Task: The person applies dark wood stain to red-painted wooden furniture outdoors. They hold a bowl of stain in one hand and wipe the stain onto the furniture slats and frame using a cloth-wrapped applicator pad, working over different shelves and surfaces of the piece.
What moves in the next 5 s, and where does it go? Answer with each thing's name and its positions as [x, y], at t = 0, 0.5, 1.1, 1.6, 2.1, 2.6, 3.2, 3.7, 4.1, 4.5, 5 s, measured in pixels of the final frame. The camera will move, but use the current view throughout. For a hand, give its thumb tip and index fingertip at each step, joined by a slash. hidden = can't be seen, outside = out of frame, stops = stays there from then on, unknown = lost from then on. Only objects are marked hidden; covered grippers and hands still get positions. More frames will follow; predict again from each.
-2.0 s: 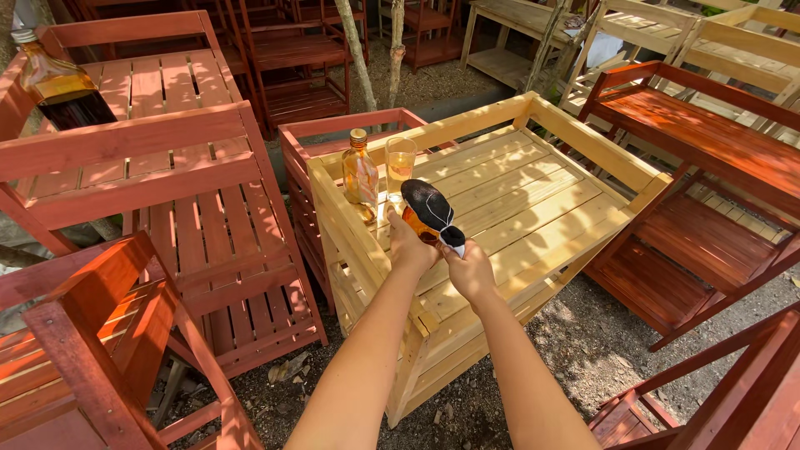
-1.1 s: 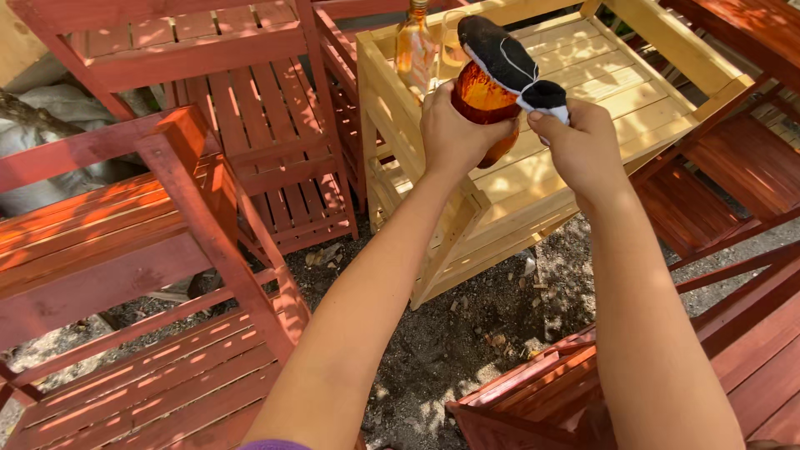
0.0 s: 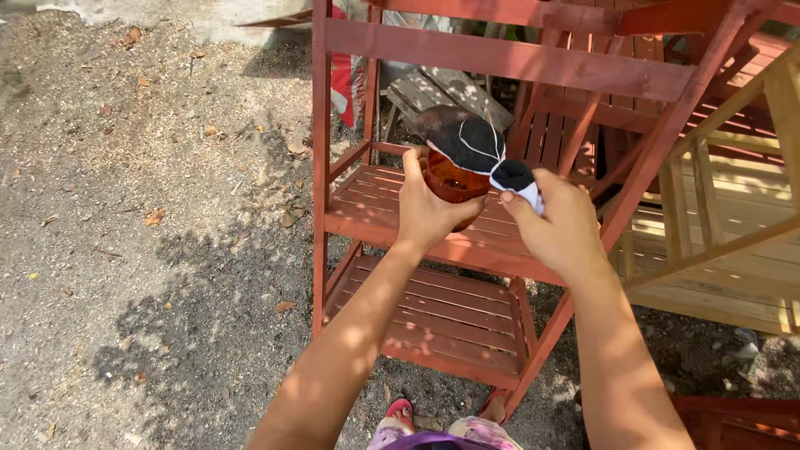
red-stained plastic cup: [455, 181] [427, 183] [440, 192] [466, 182] [474, 182] [465, 174] [461, 160] [461, 154] [460, 152] [463, 154] [535, 181]
cloth-wrapped brush with orange and black handle: [492, 164] [460, 176] [468, 180] [531, 142] [592, 169] [548, 169] [512, 161] [485, 158] [483, 160] [509, 169] [622, 236]
left hand: [498, 188]/[437, 132] [465, 192]/[423, 143] [473, 196]/[421, 158] [482, 214]/[452, 149] [491, 214]/[472, 146] [487, 208]/[457, 137] [489, 194]/[455, 119] [489, 179]/[456, 110] [483, 178]/[459, 112] [484, 182]/[459, 111] [550, 216]/[529, 159]
right hand: [507, 198]/[518, 186] [474, 219]/[484, 194] [487, 223]/[491, 175] [553, 144]/[550, 147] [671, 175]/[639, 176] [621, 177]/[573, 173] [494, 167]/[509, 142] [471, 166]/[483, 141] [469, 166]/[479, 140] [497, 177]/[514, 154] [607, 239]/[641, 223]

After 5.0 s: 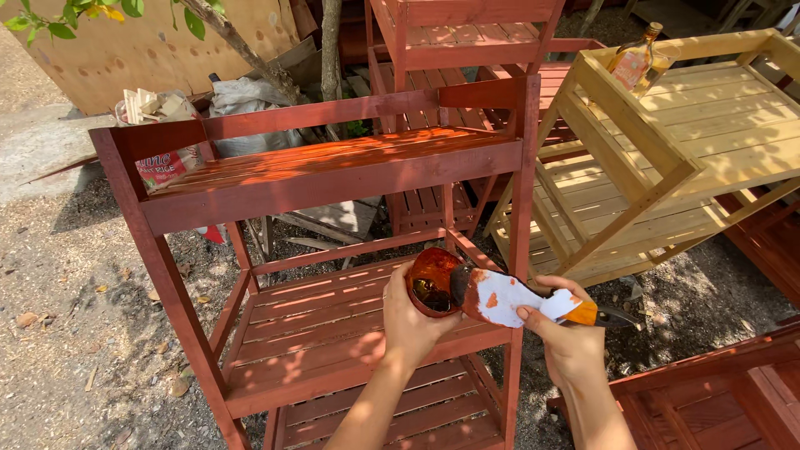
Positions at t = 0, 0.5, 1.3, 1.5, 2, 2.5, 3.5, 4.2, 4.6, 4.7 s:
red-stained plastic cup: [435, 283] [497, 261] [479, 273] [480, 272] [485, 261] [488, 276] [478, 377] [487, 386] [487, 398] [488, 403]
cloth-wrapped brush with orange and black handle: [531, 304] [603, 232] [555, 269] [562, 216] [599, 65] [571, 173] [554, 266] [547, 314] [539, 360] [546, 323]
left hand: [465, 312]/[420, 262] [525, 281]/[473, 249] [507, 288]/[457, 263] [509, 287]/[458, 261] [514, 278]/[459, 251] [518, 293]/[464, 266] [508, 391]/[450, 367] [516, 395]/[461, 379] [517, 408]/[460, 392] [517, 412]/[461, 397]
right hand: [522, 312]/[540, 284] [593, 243]/[598, 221] [544, 277]/[538, 264] [552, 225]/[548, 211] [575, 76]/[585, 55] [556, 181]/[557, 164] [540, 269]/[539, 257] [537, 317]/[539, 303] [532, 357]/[528, 345] [537, 322]/[537, 314]

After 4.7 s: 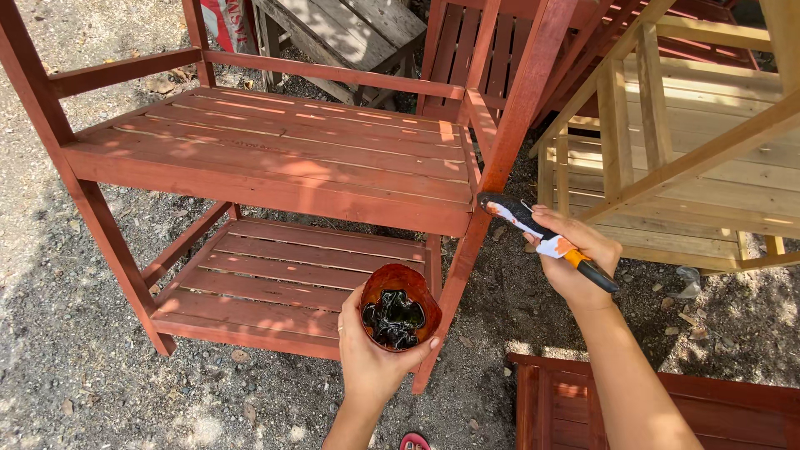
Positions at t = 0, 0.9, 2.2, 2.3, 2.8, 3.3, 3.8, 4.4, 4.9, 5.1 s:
red-stained plastic cup: [399, 309] [399, 313] [388, 329] [386, 339] [373, 353] [377, 372] [380, 378] [371, 380] stops
cloth-wrapped brush with orange and black handle: [545, 240] [470, 334] [462, 359] [462, 341] [452, 381] [455, 387] [449, 395] [441, 400] [442, 405] [421, 418]
left hand: [435, 338]/[365, 285] [436, 340]/[368, 291] [418, 355]/[362, 312] [416, 365]/[362, 320] [401, 380]/[348, 334] [402, 397]/[354, 355] [404, 403]/[357, 363] [395, 404]/[350, 363] [391, 397]/[343, 359] [390, 398]/[345, 361]
right hand: [532, 236]/[537, 221] [482, 341]/[462, 315] [461, 362]/[449, 338] [464, 341]/[455, 321] [443, 375]/[440, 358] [447, 381]/[447, 365] [453, 403]/[443, 379] [442, 403]/[433, 392] [443, 407]/[433, 398] [418, 417]/[410, 409]

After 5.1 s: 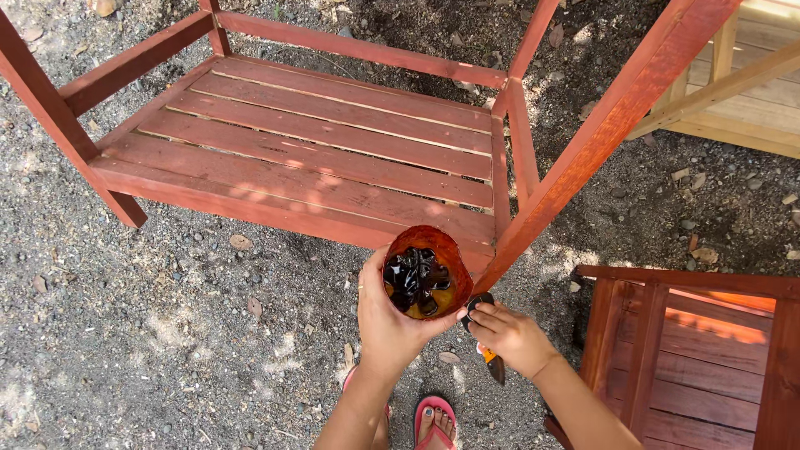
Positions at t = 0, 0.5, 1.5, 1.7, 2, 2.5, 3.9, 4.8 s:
red-stained plastic cup: [425, 274] [430, 271] [374, 279] [377, 275] [376, 275] [374, 278] [385, 284] hidden
cloth-wrapped brush with orange and black handle: [484, 336] [519, 310] [464, 290] [455, 285] [461, 282] [457, 288] [525, 344] hidden
left hand: [462, 309]/[392, 247] [469, 310]/[396, 244] [417, 313]/[339, 252] [421, 310]/[345, 247] [417, 311]/[340, 249] [415, 314]/[342, 251] [441, 340]/[327, 238] unknown
right hand: [480, 334]/[469, 324] [521, 315]/[510, 289] [446, 308]/[453, 286] [431, 306]/[429, 281] [432, 305]/[439, 286] [422, 302]/[428, 283] [512, 347]/[515, 320] unknown

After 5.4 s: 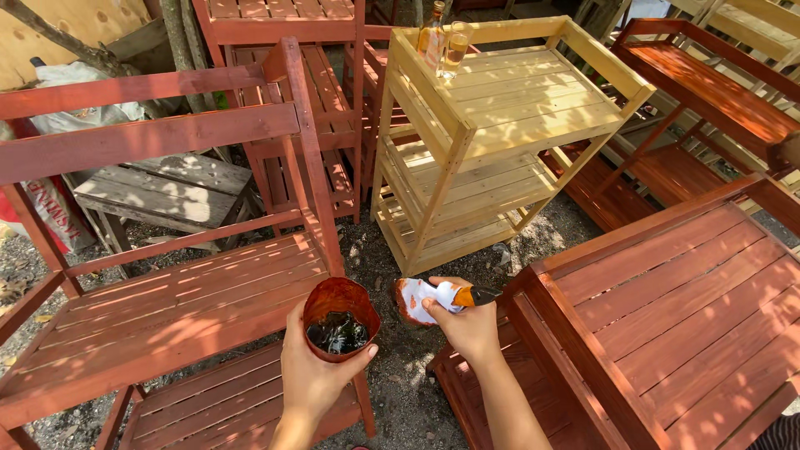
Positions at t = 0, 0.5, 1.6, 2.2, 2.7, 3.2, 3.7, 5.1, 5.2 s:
red-stained plastic cup: [340, 320] [328, 294] [269, 276] [253, 262] [244, 259] [219, 259] [228, 258] [217, 256] [216, 255]
cloth-wrapped brush with orange and black handle: [440, 299] [429, 295] [325, 252] [248, 268] [232, 273] [253, 273] [289, 189] [314, 264] [306, 231]
left hand: [374, 346]/[321, 296] [352, 329]/[312, 263] [286, 321]/[252, 242] [277, 299]/[230, 223] [268, 292]/[217, 221] [239, 292]/[192, 232] [253, 286]/[200, 238] [244, 280]/[190, 239] [244, 278]/[189, 238]
right hand: [425, 302]/[431, 282] [410, 293]/[421, 273] [299, 268]/[308, 237] [244, 275]/[241, 245] [237, 281]/[223, 251] [254, 285]/[242, 248] [287, 195]/[283, 176] [313, 264]/[311, 258] [310, 235]/[304, 222]

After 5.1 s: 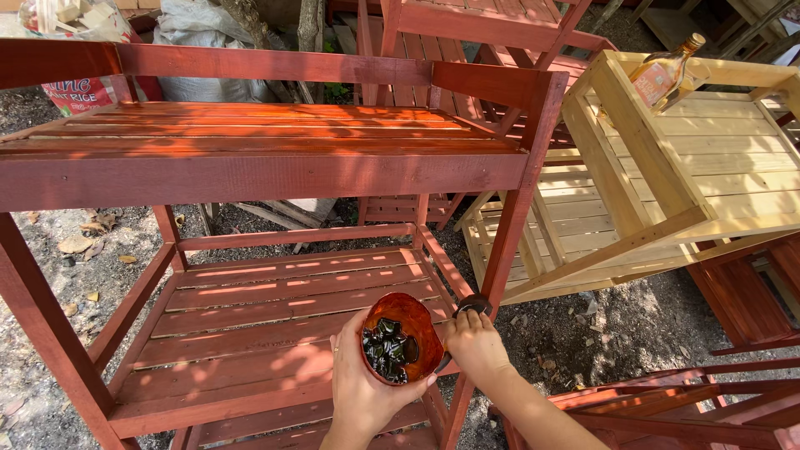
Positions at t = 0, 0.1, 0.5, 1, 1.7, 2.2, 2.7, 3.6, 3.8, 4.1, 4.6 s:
red-stained plastic cup: [401, 339] [401, 337] [400, 341] [401, 352] [368, 347] [349, 346] [329, 354] [198, 370] [156, 377] [154, 369] [141, 373]
cloth-wrapped brush with orange and black handle: [462, 329] [468, 294] [464, 334] [466, 307] [461, 331] [468, 338] [444, 324] [297, 334] [248, 340] [433, 332] [255, 368]
left hand: [431, 379]/[373, 309] [431, 376]/[373, 308] [431, 379]/[374, 313] [430, 389]/[373, 323] [401, 381]/[340, 322] [382, 378]/[320, 323] [365, 386]/[298, 331] [246, 385]/[166, 356] [210, 389]/[125, 359] [203, 384]/[126, 352] [193, 390]/[110, 355]
right hand: [461, 329]/[459, 320] [472, 301]/[467, 283] [457, 344]/[454, 332] [468, 314]/[468, 297] [455, 332]/[459, 318] [460, 340]/[468, 334] [433, 326]/[442, 318] [292, 332]/[296, 329] [239, 347]/[254, 341] [422, 329]/[439, 326] [248, 371]/[260, 361]

